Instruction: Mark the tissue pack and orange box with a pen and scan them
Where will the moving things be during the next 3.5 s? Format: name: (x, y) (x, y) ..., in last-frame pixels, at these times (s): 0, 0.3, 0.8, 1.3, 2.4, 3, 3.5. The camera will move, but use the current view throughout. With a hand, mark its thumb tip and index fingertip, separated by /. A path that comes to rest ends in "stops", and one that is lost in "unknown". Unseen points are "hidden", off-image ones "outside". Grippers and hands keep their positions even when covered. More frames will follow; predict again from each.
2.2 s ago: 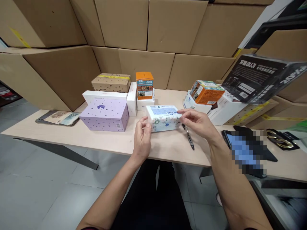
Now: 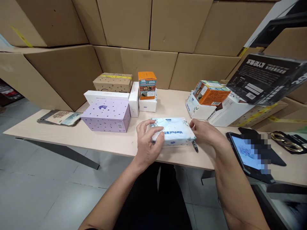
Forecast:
black pen: (194, 144) (194, 143) (207, 109) (191, 114) (189, 118) (224, 108) hidden
right hand: (189, 130)/(190, 130) (188, 128)/(191, 131) (198, 106)/(196, 105) (171, 113)/(173, 116) (171, 118)/(174, 123) (205, 107)/(207, 111) (191, 133)/(193, 135)

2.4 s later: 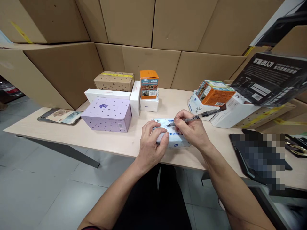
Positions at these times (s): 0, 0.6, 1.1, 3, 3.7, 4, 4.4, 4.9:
white and blue tissue pack: (172, 133) (175, 132) (175, 133) (167, 134) (163, 132) (166, 135) (168, 136) (167, 137)
black pen: (193, 119) (231, 110) hidden hidden hidden hidden hidden hidden
black handheld scanner: (251, 158) (251, 158) (251, 158) (192, 144) (180, 140) (183, 138) stops
left hand: (166, 133)/(168, 132) (165, 133)/(167, 132) (165, 132)/(167, 131) (163, 138)/(170, 125) (164, 138)/(164, 118) (166, 139)/(171, 122) stops
right hand: (174, 119)/(176, 124) (209, 107)/(211, 112) (193, 134)/(195, 136) (187, 161)/(212, 138) (173, 153)/(191, 136) (175, 150)/(194, 134) stops

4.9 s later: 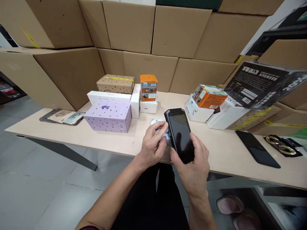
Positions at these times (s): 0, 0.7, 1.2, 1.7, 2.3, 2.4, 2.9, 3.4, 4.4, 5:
white and blue tissue pack: (166, 136) (168, 133) (172, 132) (173, 132) (156, 116) (156, 116) (157, 115) stops
black handheld scanner: (180, 135) (188, 135) (229, 149) (227, 148) (225, 144) (225, 144) (232, 148) stops
orange printed box: (209, 97) (209, 97) (209, 97) (209, 97) (209, 97) (209, 97) (207, 96) (193, 109) (176, 137) (176, 135)
left hand: (163, 138)/(170, 123) (164, 138)/(170, 123) (170, 138)/(165, 120) (168, 143)/(165, 123) (148, 126)/(151, 112) (147, 125)/(154, 116) (146, 125)/(152, 117) (155, 130)/(160, 126) (167, 142)/(164, 123) (168, 143)/(166, 123)
right hand: (173, 147)/(190, 132) (180, 148)/(201, 131) (220, 156)/(239, 144) (220, 150)/(231, 145) (217, 148)/(218, 145) (217, 144)/(219, 140) (203, 97)/(221, 93) (201, 117)/(207, 99) (184, 136)/(181, 124) (189, 141)/(184, 122)

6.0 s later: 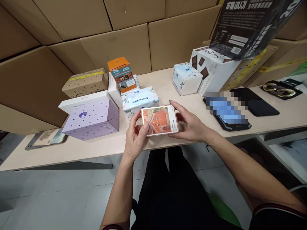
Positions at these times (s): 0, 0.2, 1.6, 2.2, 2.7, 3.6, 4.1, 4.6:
black pen: hidden hidden (182, 90) (156, 88) (160, 97) hidden (177, 101) (170, 128)
left hand: (148, 123)/(143, 109) (155, 134)/(144, 108) (159, 129)/(158, 116) (158, 129)/(157, 117) (159, 129)/(156, 114) stops
right hand: (168, 135)/(168, 100) (171, 132)/(168, 101) (189, 99)/(190, 100) (174, 81)/(173, 91) (171, 91)/(166, 99) (169, 91)/(166, 100) (180, 108)/(184, 100) (195, 106)/(204, 103)

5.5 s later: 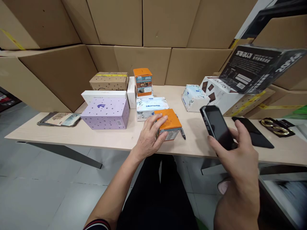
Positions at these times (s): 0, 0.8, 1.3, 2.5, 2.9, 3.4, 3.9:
black handheld scanner: (218, 128) (180, 125) (182, 124) (182, 124) (197, 125) (227, 139) (225, 135)
right hand: (208, 136)/(235, 121) (177, 137)/(194, 112) (178, 136)/(194, 112) (180, 135)/(192, 111) (193, 135)/(210, 113) (220, 144)/(238, 133) (219, 132)/(232, 124)

